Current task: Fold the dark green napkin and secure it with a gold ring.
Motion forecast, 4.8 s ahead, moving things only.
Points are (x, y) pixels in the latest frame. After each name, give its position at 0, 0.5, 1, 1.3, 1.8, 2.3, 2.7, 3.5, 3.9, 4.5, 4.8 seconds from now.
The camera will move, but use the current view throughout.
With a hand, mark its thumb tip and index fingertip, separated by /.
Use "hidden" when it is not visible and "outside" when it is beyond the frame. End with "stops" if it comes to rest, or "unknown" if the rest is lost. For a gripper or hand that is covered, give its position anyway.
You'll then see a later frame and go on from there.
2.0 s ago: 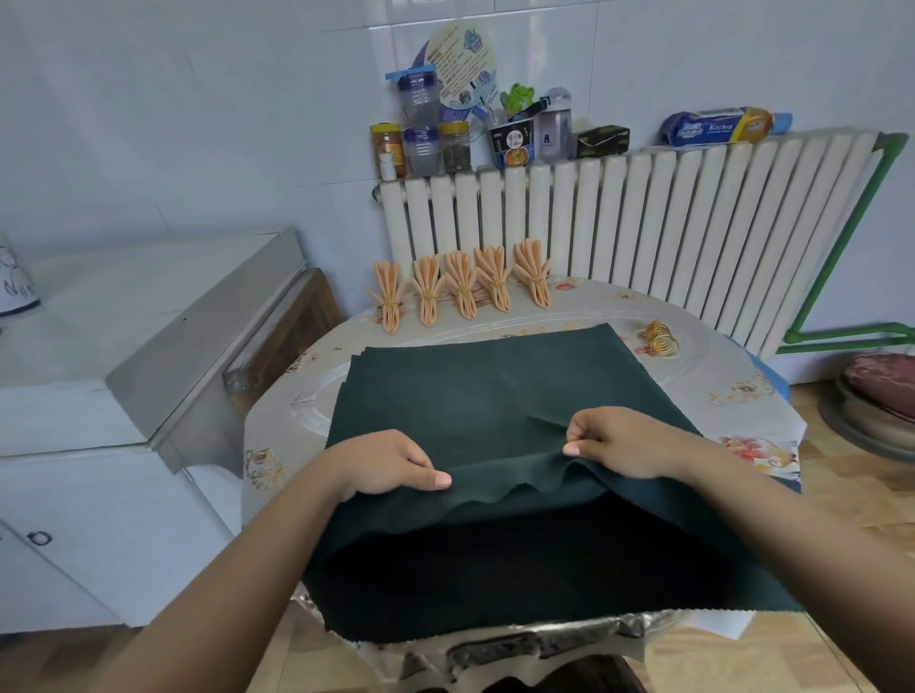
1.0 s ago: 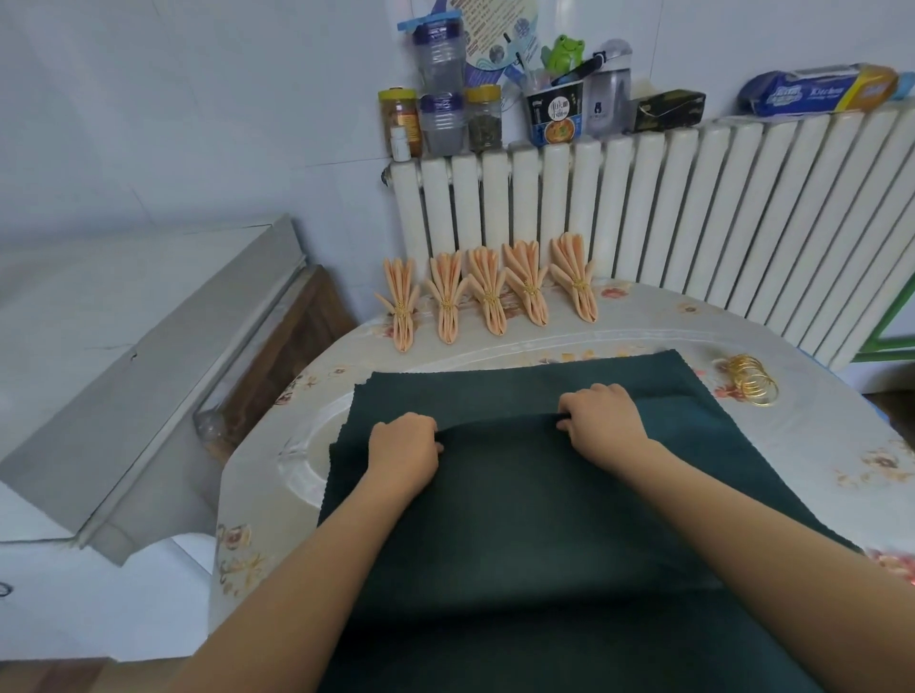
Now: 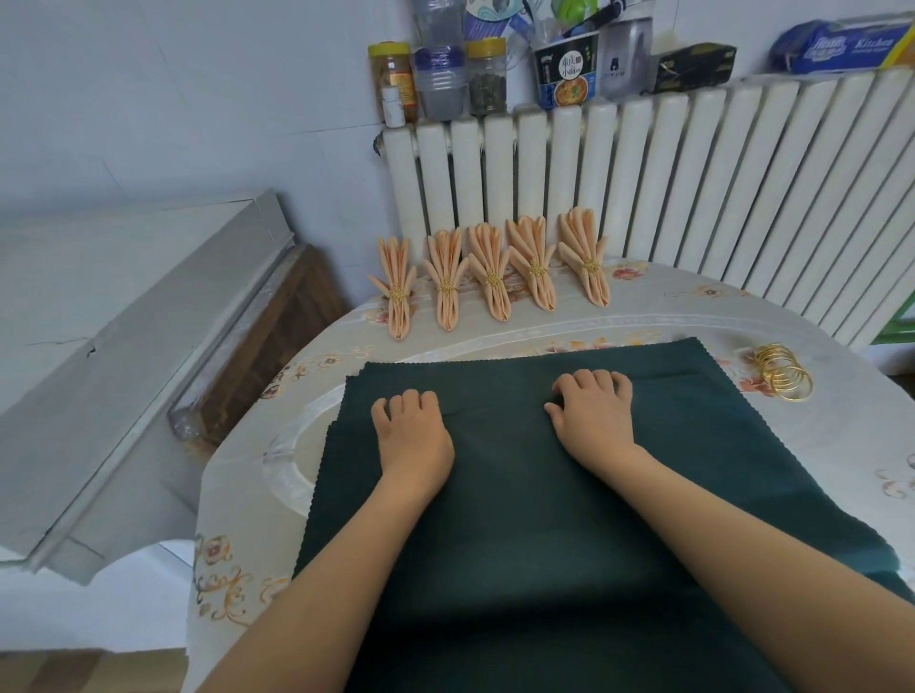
dark green cloth napkin: (532, 486) (559, 484) (572, 505) (568, 502) (544, 506) (559, 492) (564, 488) (579, 505) (571, 516) (558, 513) (561, 511)
left hand: (434, 417)/(434, 394) (565, 548)/(545, 487) (564, 560)/(549, 493) (569, 562)/(551, 496) (427, 579)/(424, 512) (378, 448)/(393, 437) (392, 437)/(376, 412) (504, 546)/(514, 520) (455, 530)/(473, 501) (453, 566)/(450, 503) (493, 528)/(493, 473)
right hand: (547, 397)/(557, 386) (573, 526)/(563, 478) (718, 534)/(718, 473) (695, 531)/(691, 468) (601, 572)/(591, 507) (478, 537)/(476, 503) (480, 538)/(478, 509) (529, 475)/(507, 473) (535, 531)/(524, 514) (528, 560)/(525, 539) (543, 604)/(539, 568)

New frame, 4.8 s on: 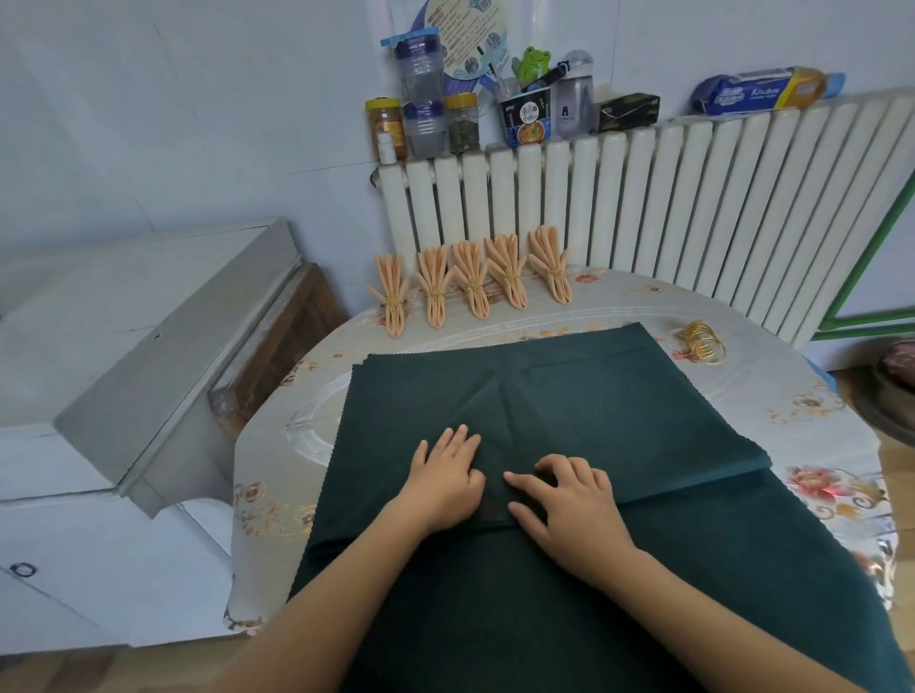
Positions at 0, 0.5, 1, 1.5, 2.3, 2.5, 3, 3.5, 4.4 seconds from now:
dark green cloth napkin: (526, 443) (531, 438) (525, 447) (525, 443) (528, 460) (530, 460) (528, 461) (522, 464) (544, 443)
left hand: (475, 461)/(475, 424) (502, 409)/(496, 380) (503, 405)/(496, 375) (500, 404)/(495, 377) (529, 416)/(502, 376) (529, 417)/(506, 376) (524, 413)/(516, 387) (443, 545)/(448, 535) (478, 403)/(490, 415)
right hand: (512, 503)/(511, 487) (521, 460)/(515, 447) (606, 362)/(603, 349) (617, 358)/(609, 353) (525, 466)/(525, 457) (526, 478)/(523, 476) (523, 514)/(525, 520) (528, 515)/(529, 519) (526, 516)/(541, 520)

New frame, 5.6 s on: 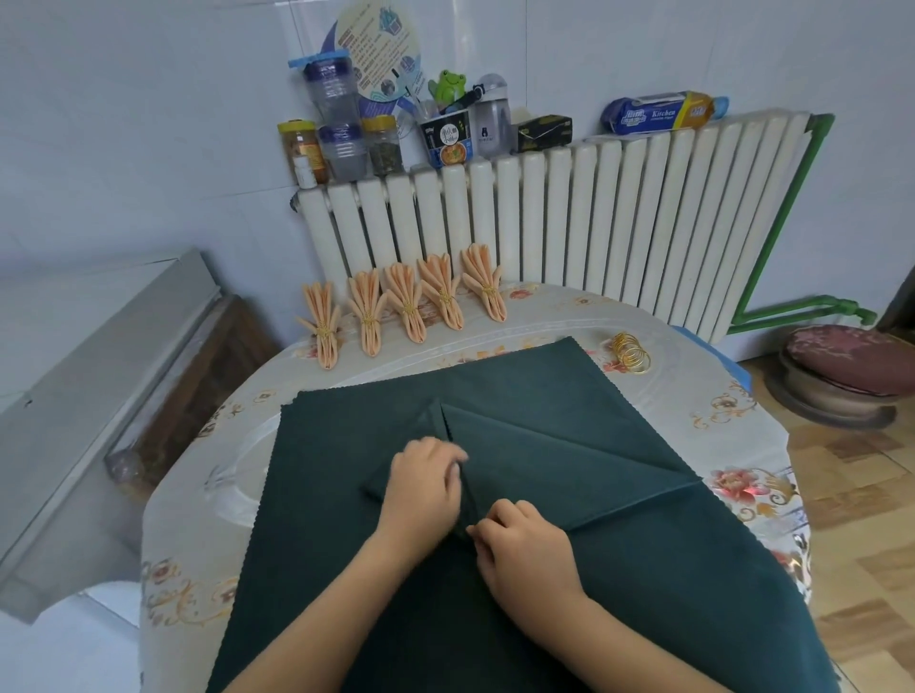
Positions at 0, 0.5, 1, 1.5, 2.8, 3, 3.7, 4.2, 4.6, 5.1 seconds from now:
dark green cloth napkin: (493, 469) (486, 476) (493, 478) (477, 482) (461, 485) (456, 484) (464, 531) (459, 547) (462, 556) (461, 556)
left hand: (449, 456)/(459, 444) (480, 537)/(494, 524) (518, 527)/(499, 523) (506, 544)/(492, 553) (470, 517)/(488, 509) (469, 523)/(486, 512) (512, 563)/(509, 554) (514, 560)/(528, 513) (434, 533)/(440, 491) (442, 601)/(454, 587)
right hand: (476, 563)/(481, 556) (513, 539)/(520, 540) (557, 547)/(557, 542) (586, 459)/(583, 443) (482, 452)/(478, 442) (474, 556)/(478, 552) (560, 578)/(558, 583) (538, 588)/(525, 580) (540, 586)/(524, 585) (540, 627)/(533, 607)

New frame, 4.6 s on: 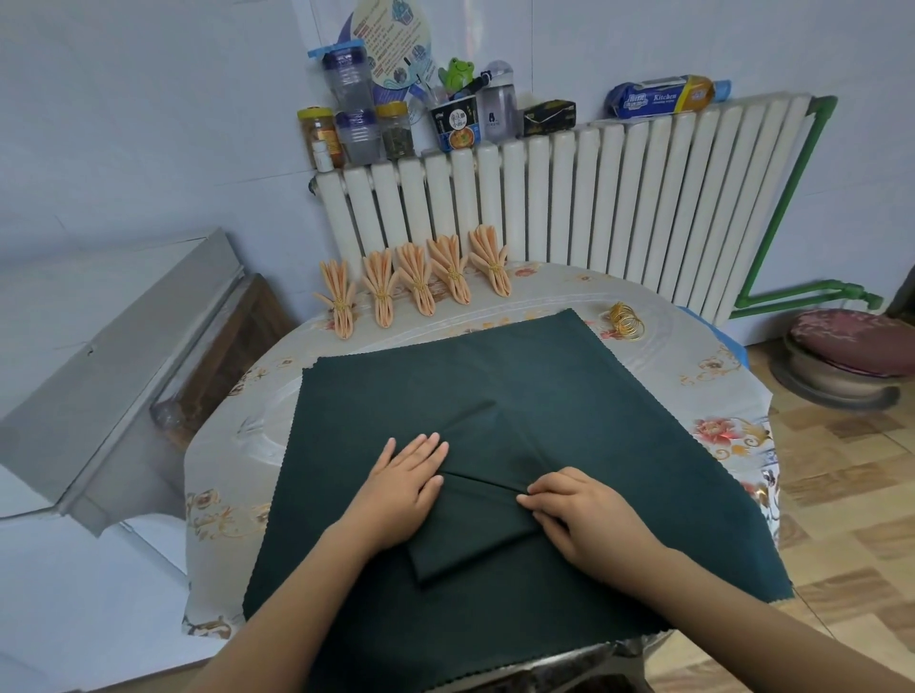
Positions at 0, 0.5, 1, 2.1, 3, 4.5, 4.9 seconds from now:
dark green cloth napkin: (465, 486) (464, 482) (464, 467) (465, 463) (480, 473) (483, 486) (483, 486)
left hand: (440, 468)/(446, 436) (447, 522)/(457, 509) (440, 546)/(462, 504) (442, 472)/(447, 445) (505, 464)/(523, 456) (490, 485)/(496, 478) (487, 490)/(494, 447)
right hand: (531, 505)/(519, 509) (531, 536)/(525, 522) (528, 495)/(532, 501) (512, 501)/(527, 521) (515, 521)/(522, 510) (532, 493)/(522, 490) (522, 494)/(522, 479)

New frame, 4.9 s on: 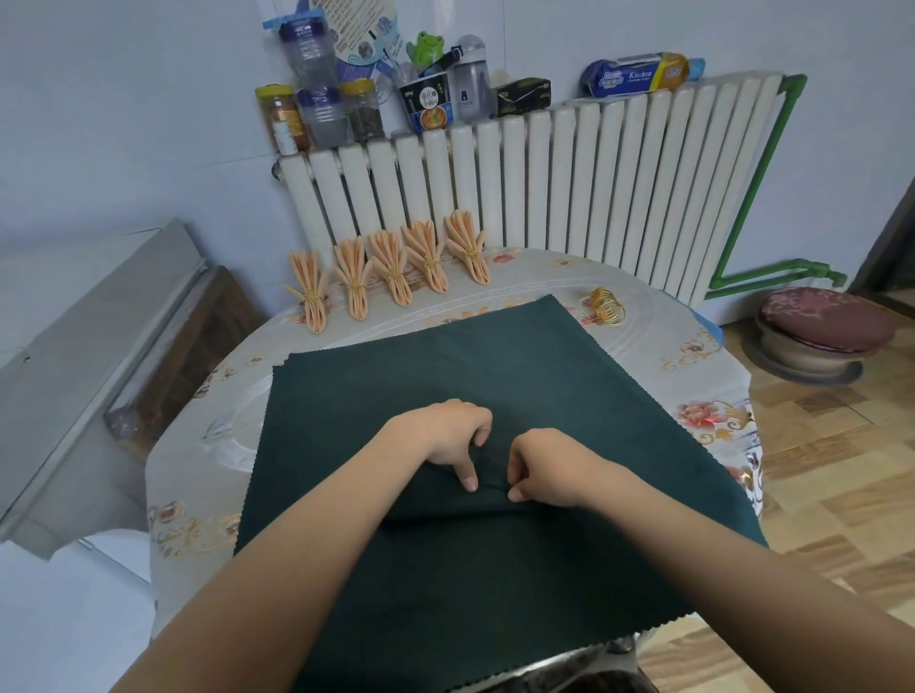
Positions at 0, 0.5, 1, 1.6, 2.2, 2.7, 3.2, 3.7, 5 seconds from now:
dark green cloth napkin: (469, 483) (479, 480) (474, 480) (442, 504) (426, 500) (436, 503) (442, 472) (468, 395) (494, 371)
left hand: (473, 487)/(479, 442) (477, 482)/(484, 443) (473, 465)/(464, 461) (416, 520)/(383, 507) (400, 511)/(354, 502) (423, 530)/(418, 497) (431, 478)/(419, 469) (470, 382)/(464, 373) (486, 365)/(484, 359)
right hand: (510, 490)/(509, 474) (510, 484)/(523, 471) (506, 481)/(514, 467) (492, 509)/(495, 498) (483, 492)/(490, 482) (482, 523)/(484, 497) (479, 500)/(483, 472) (519, 389)/(519, 385) (575, 376)/(580, 347)

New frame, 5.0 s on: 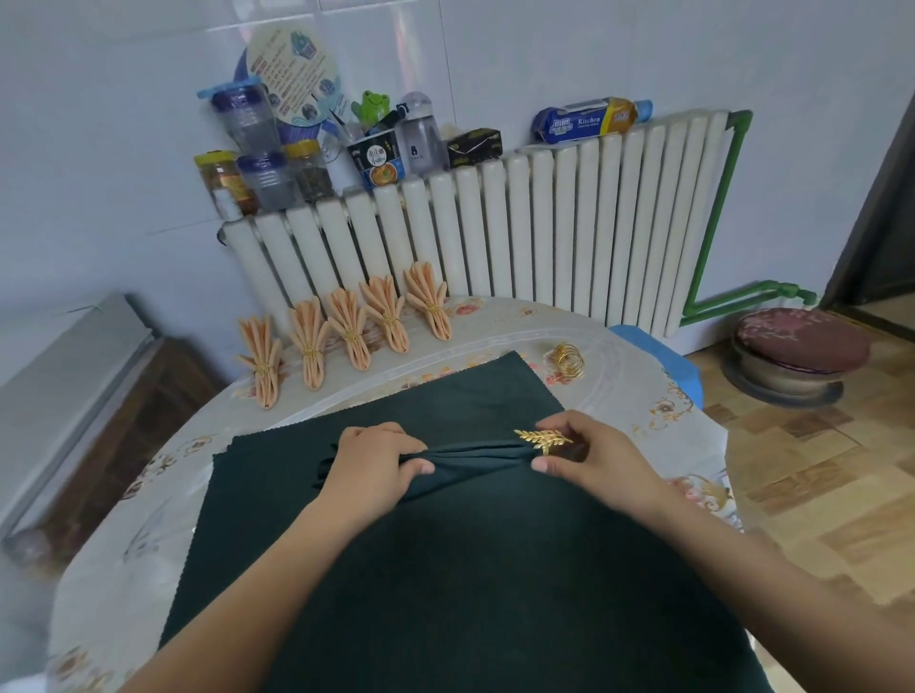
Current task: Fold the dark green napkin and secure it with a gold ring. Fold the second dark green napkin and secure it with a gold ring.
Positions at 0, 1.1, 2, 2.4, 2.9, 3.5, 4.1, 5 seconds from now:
dark green cloth napkin: (443, 462) (401, 592) (367, 581) (365, 441) (469, 318) stops
gold leaf napkin ring: (543, 440) (435, 603) (372, 588) (369, 447) (471, 323) (474, 318) stops
left hand: (434, 454)/(434, 444) (418, 587)/(431, 557) (335, 563)/(346, 575) (343, 431)/(351, 437) (456, 313)/(457, 317) (457, 308)/(462, 315) (440, 367)/(444, 366) outside
right hand: (530, 465)/(535, 429) (402, 646)/(433, 576) (374, 551)/(379, 569) (386, 424)/(387, 433) (482, 308)/(480, 315) (485, 305)/(485, 316) (469, 365)/(461, 356) outside

